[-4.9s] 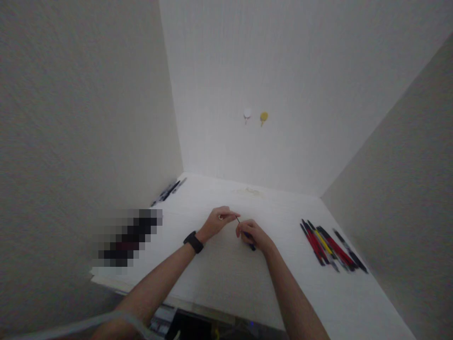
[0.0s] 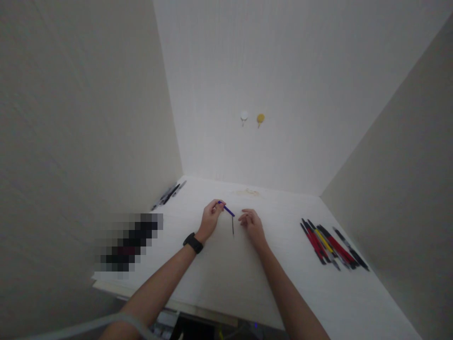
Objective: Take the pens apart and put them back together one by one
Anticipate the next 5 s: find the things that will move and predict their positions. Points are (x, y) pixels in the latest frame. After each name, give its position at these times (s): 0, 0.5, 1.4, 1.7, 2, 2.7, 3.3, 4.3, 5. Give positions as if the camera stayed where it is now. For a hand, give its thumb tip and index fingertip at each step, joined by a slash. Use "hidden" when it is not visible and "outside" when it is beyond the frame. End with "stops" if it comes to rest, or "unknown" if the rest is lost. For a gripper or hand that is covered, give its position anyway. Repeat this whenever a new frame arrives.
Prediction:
blue pen barrel: (227, 210) (227, 209) (226, 208) (227, 209) (232, 207) (239, 214) (241, 213) (246, 212) (250, 212)
left hand: (224, 204)/(225, 206) (223, 203)/(224, 204) (222, 202)/(223, 203) (223, 203)/(224, 204) (227, 207)/(227, 206) (235, 217)/(233, 215) (233, 217)/(234, 215) (233, 217)/(235, 217) (229, 212)/(230, 212)
right hand: (246, 213)/(243, 212) (251, 213)/(249, 213) (246, 222)/(244, 219) (250, 217)/(247, 218) (250, 211)/(247, 212) (245, 214)/(243, 211) (245, 213)/(245, 211) (251, 210)/(249, 210) (253, 209)/(253, 211)

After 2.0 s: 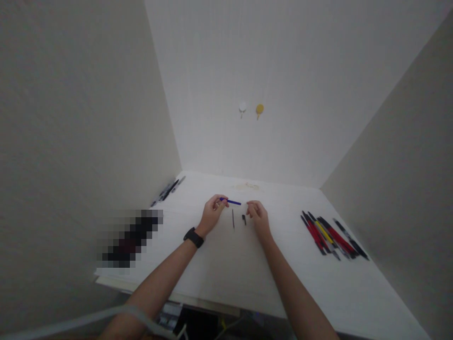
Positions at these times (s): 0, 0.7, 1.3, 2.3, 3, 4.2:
blue pen barrel: (232, 201) (239, 208) (241, 207) (246, 206) (250, 205) hidden
left hand: (227, 201)/(227, 200) (235, 211)/(233, 209) (233, 211)/(234, 209) (233, 211)/(235, 211) (229, 206)/(230, 206) (234, 213)/(235, 216)
right hand: (250, 205)/(248, 205) (245, 208)/(243, 205) (246, 207)/(245, 205) (251, 204)/(249, 204) (253, 203)/(254, 205) (240, 213)/(239, 215)

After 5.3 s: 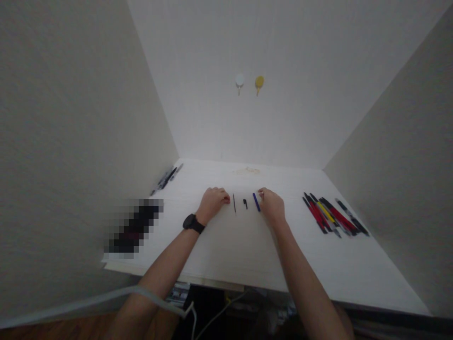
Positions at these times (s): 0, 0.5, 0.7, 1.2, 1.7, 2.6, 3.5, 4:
left hand: (229, 201)/(228, 202) (230, 198)/(228, 200) (222, 188)/(219, 190) (195, 185)/(190, 192) (196, 185)/(190, 192) (196, 185)/(190, 192) (195, 182)/(191, 191) (227, 194)/(227, 195)
right hand: (262, 195)/(259, 192) (262, 201)/(264, 200) (270, 197)/(269, 198) (277, 196)/(280, 202) (277, 196)/(279, 203) (277, 196)/(279, 202) (276, 196)/(278, 203) (277, 198)/(276, 204)

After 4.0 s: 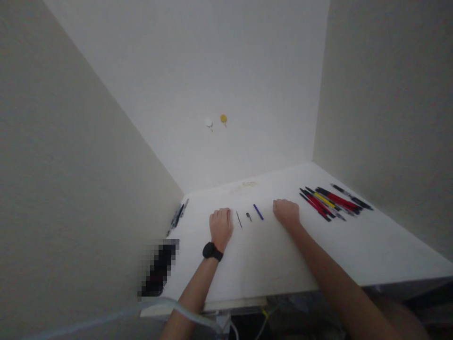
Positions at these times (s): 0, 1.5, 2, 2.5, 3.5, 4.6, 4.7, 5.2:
right hand: (276, 202)/(279, 208) (267, 206)/(268, 207) (268, 205)/(269, 206) (248, 207)/(244, 207) (246, 213)/(243, 214) (245, 214)/(244, 215) (244, 214)/(244, 215) (244, 215)/(245, 219)

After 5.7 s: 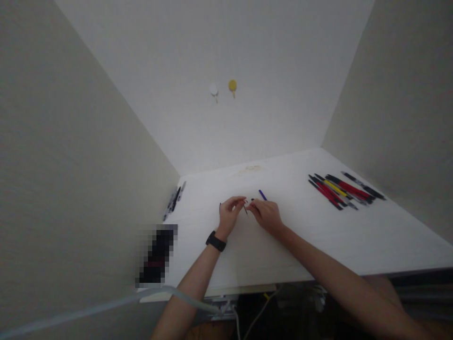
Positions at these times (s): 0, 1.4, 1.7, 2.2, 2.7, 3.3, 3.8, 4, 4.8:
blue pen barrel: (263, 196) (258, 193) (252, 198) (249, 201) (249, 202) (256, 192) (258, 191) (256, 191) (250, 200)
thin ink refill: (245, 208) (245, 208) (245, 208) (245, 208) (245, 208) (244, 203) (240, 204) (235, 195) (222, 194)
small white pen clicker: (246, 201) (234, 196) (233, 196) (237, 197) (239, 197) hidden hidden hidden hidden
left hand: (244, 202)/(245, 199) (233, 196)/(228, 195) (232, 195)/(227, 195) (235, 197)/(232, 197) (237, 197)/(238, 197) (248, 207)/(246, 206) (235, 206)/(239, 201) (231, 199)/(235, 196) (223, 194)/(222, 195)
right hand: (246, 207)/(250, 209) (258, 191)/(254, 192) (251, 198)/(251, 198) (248, 203)/(246, 202) (248, 203)/(245, 203) (256, 191)/(254, 192) (259, 190)/(257, 190) (257, 192)/(255, 192) (249, 201)/(247, 200)

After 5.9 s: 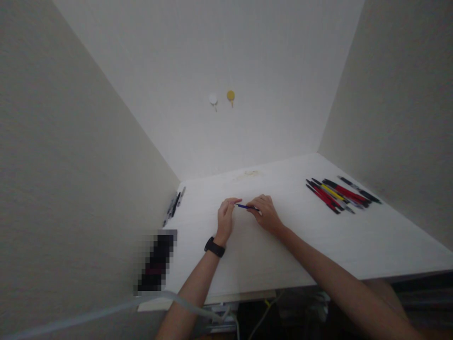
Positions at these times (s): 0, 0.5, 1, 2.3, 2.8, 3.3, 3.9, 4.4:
blue pen barrel: (248, 208) (253, 199) (254, 196) (254, 196) (252, 197) (250, 202) (250, 203) (248, 206)
thin ink refill: (237, 205) (246, 193) (248, 188) (246, 187) (243, 192) (237, 201) stops
small metal pen spring: hidden hidden (225, 212) hidden (222, 202) (223, 200) (226, 201) (228, 200)
left hand: (232, 201)/(241, 201) (210, 202)/(210, 193) (218, 204)/(218, 204) (232, 209)/(234, 209) (221, 200)/(222, 200) (222, 200)/(216, 197) (225, 200)/(218, 198) (226, 200)/(219, 197)
right hand: (247, 209)/(246, 209) (253, 201)/(250, 201) (257, 198)/(254, 198) (256, 199)/(253, 198) (254, 200)/(252, 199) (250, 203)/(249, 202) (249, 204)/(249, 203) (248, 206)/(248, 206)

